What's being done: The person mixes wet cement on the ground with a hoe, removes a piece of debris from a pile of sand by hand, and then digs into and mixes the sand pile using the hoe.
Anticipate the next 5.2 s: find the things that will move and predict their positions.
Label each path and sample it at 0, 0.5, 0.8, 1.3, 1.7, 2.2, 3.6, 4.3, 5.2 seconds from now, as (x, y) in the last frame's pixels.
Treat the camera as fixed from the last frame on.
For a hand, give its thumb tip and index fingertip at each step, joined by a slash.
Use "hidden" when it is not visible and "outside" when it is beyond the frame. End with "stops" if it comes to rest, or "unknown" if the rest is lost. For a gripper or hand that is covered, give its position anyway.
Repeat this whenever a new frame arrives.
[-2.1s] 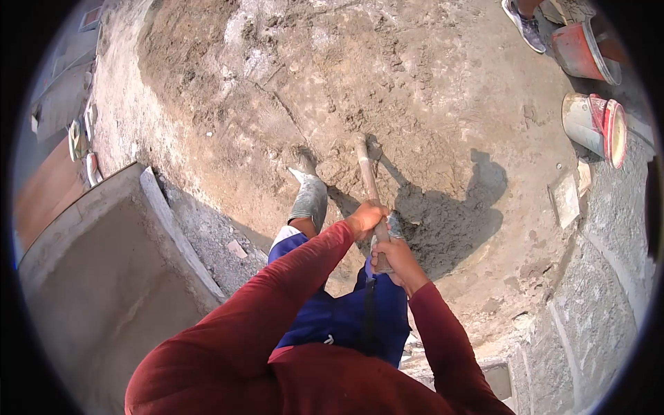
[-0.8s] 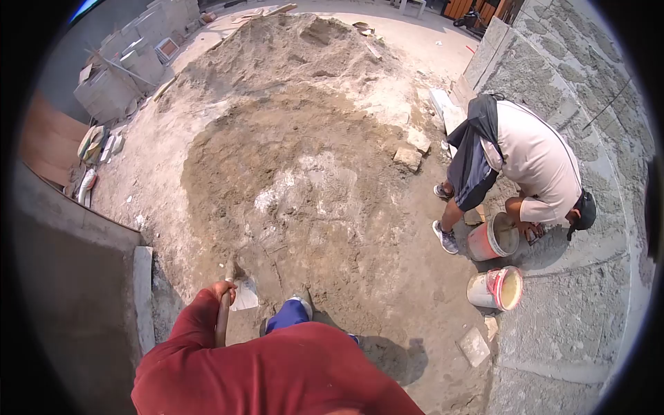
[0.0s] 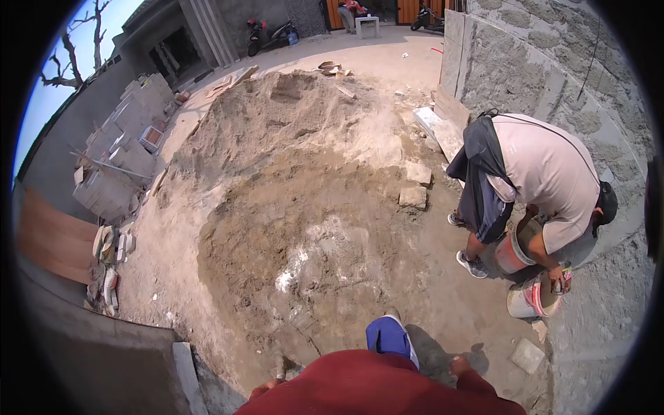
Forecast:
hoe with wooden handle: (280, 373) (281, 335) (296, 318) (274, 262) (248, 204) (231, 163) (313, 50) (345, 84) (345, 75)
short reddish wooden plank: (345, 91) (345, 91) (345, 91) (345, 91) (345, 91) (345, 91) (345, 91) (346, 91) (293, 70)
left hand: (289, 381)/(285, 382) (293, 346)/(289, 349) (300, 326)/(297, 329) (281, 267)/(278, 269) (254, 210)/(252, 212) (228, 168)/(226, 168) (314, 49)/(314, 50) (338, 80)/(340, 78) (289, 63)/(284, 68)
right hand: (448, 366)/(448, 367) (438, 292)/(436, 292) (432, 275)/(431, 275) (378, 198)/(378, 200) (346, 179)/(347, 180) (316, 139)/(316, 141) (295, 69)/(300, 71) (345, 78)/(346, 82) (352, 70)/(354, 73)

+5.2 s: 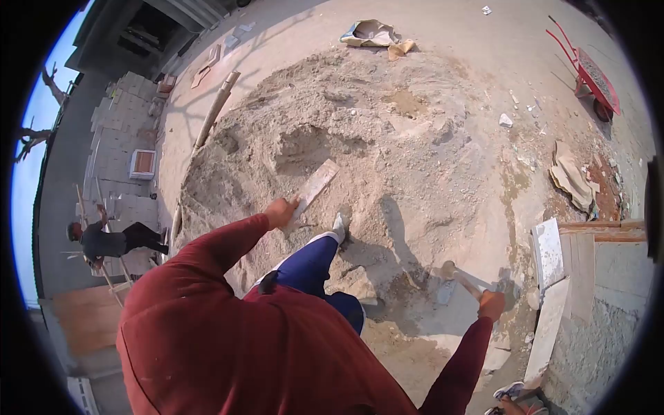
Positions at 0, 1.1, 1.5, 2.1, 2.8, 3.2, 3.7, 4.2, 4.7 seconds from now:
hoe with wooden handle: (466, 283) (420, 315) (429, 314) (416, 187) (341, 374) (379, 342) (436, 215) (375, 323) (368, 354)
short reddish wooden plank: (313, 188) (249, 176) stops
left hand: (299, 200)/(288, 212) (278, 287)/(272, 276) (384, 325)/(390, 305) (402, 206)/(399, 193) (350, 376)/(349, 376) (346, 387)/(355, 386) (420, 232)/(425, 226) (384, 318)/(382, 319) (335, 388)/(342, 388)
right hand: (488, 293)/(489, 298) (394, 333)/(394, 335) (364, 352)/(366, 353) (373, 206)/(368, 203) (295, 408)/(298, 408) (311, 358)/(316, 360) (398, 231)/(404, 227) (341, 359)/(342, 358) (300, 364)/(305, 366)

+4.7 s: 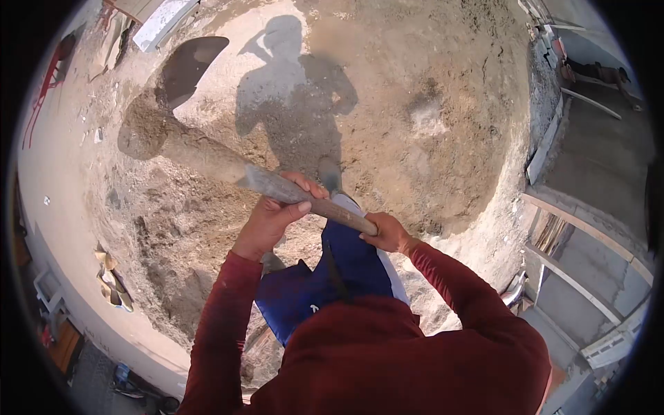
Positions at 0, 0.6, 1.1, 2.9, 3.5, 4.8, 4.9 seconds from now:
hoe with wooden handle: (244, 174) (215, 226) (360, 186) (342, 199) (97, 310) (135, 283) (128, 279)
left hand: (309, 204)/(305, 188) (230, 224)/(235, 229) (371, 181)/(367, 180) (356, 209)/(360, 200) (120, 300)/(124, 300) (129, 280)/(132, 273) (142, 273)/(145, 271)
right hand: (362, 239)/(364, 228) (234, 252)/(236, 252) (447, 221)/(448, 213) (457, 217)/(456, 214) (145, 309)/(141, 301) (214, 280)/(208, 268) (185, 285)/(181, 274)

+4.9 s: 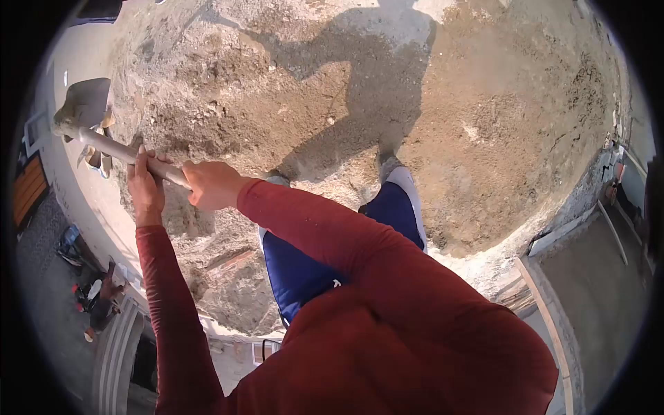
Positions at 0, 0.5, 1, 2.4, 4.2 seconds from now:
hoe with wooden handle: (122, 153) (304, 140) (472, 188) (480, 199) (449, 151)
left hand: (145, 150)/(151, 149) (328, 138)/(334, 140) (498, 204)/(499, 197) (504, 224)/(502, 214) (469, 172)/(468, 163)
right hand: (201, 190)/(201, 174) (368, 178)/(369, 168) (520, 248)/(523, 243) (507, 269)/(510, 266) (495, 240)/(494, 242)

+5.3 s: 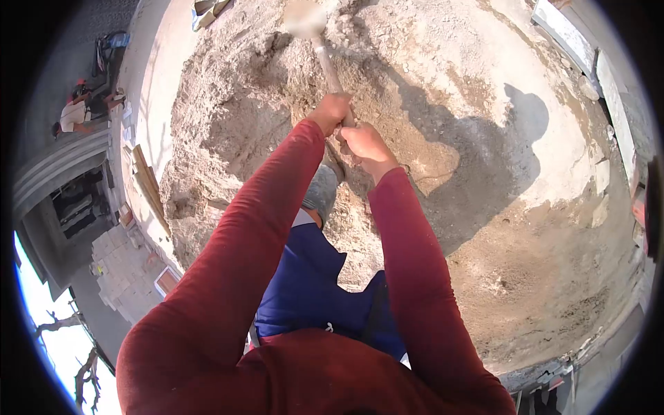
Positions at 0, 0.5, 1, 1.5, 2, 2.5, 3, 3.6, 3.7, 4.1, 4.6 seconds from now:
hoe with wooden handle: (330, 75) (469, 304) (376, 142) (347, 135) (451, 279) (482, 255) (416, 124) (482, 323) (483, 344) (564, 216) (406, 221)
left hand: (349, 102)/(350, 102) (479, 318)/(478, 314) (387, 124)/(407, 97) (363, 155)/(362, 162) (458, 280)/(457, 280) (506, 286)/(511, 268) (423, 162)/(416, 166) (490, 344)/(489, 340) (489, 374)/(490, 369) (566, 238)/(558, 203) (405, 243)/(401, 247)
right hand: (340, 139)/(341, 137) (460, 388)/(465, 386) (404, 268)/(411, 252) (345, 187)/(353, 172) (457, 374)/(464, 367) (444, 335)/(452, 325) (401, 187)/(402, 178) (469, 393)/(471, 390) (462, 410)/(464, 408) (443, 304)/(463, 283) (390, 269)/(390, 264)

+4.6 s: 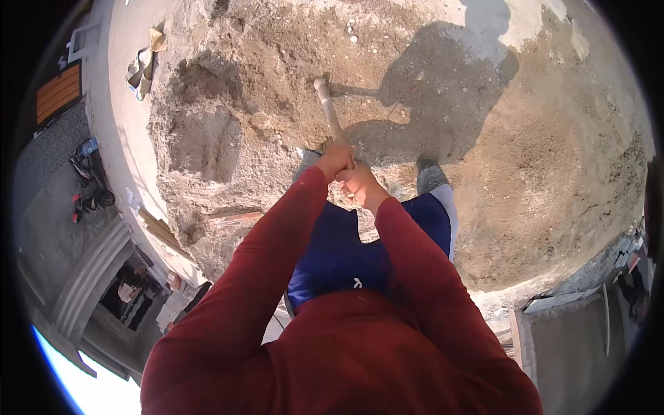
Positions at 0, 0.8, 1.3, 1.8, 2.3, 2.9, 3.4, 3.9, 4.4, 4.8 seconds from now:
hoe with wooden handle: (333, 122) (482, 83) (380, 39) (509, 208) outside (455, 145) (532, 185) outside (471, 114) (502, 198)
left hand: (353, 146)/(354, 154) (520, 107)/(511, 106) (392, 91)/(386, 89) (524, 231)/(522, 229) (435, 8)/(427, 12) (466, 150)/(464, 155) (572, 246)/(576, 235) outside (478, 114)/(476, 115) (530, 238)/(532, 232)
right hand: (337, 173)/(339, 170) (474, 237)/(482, 231) (390, 111)/(391, 116) (513, 306)/(519, 302) (424, 142)/(433, 123) (492, 231)/(492, 232) (494, 284)/(499, 281) (328, 8)/(330, 1) (500, 228)/(501, 225) (488, 291)/(494, 287)

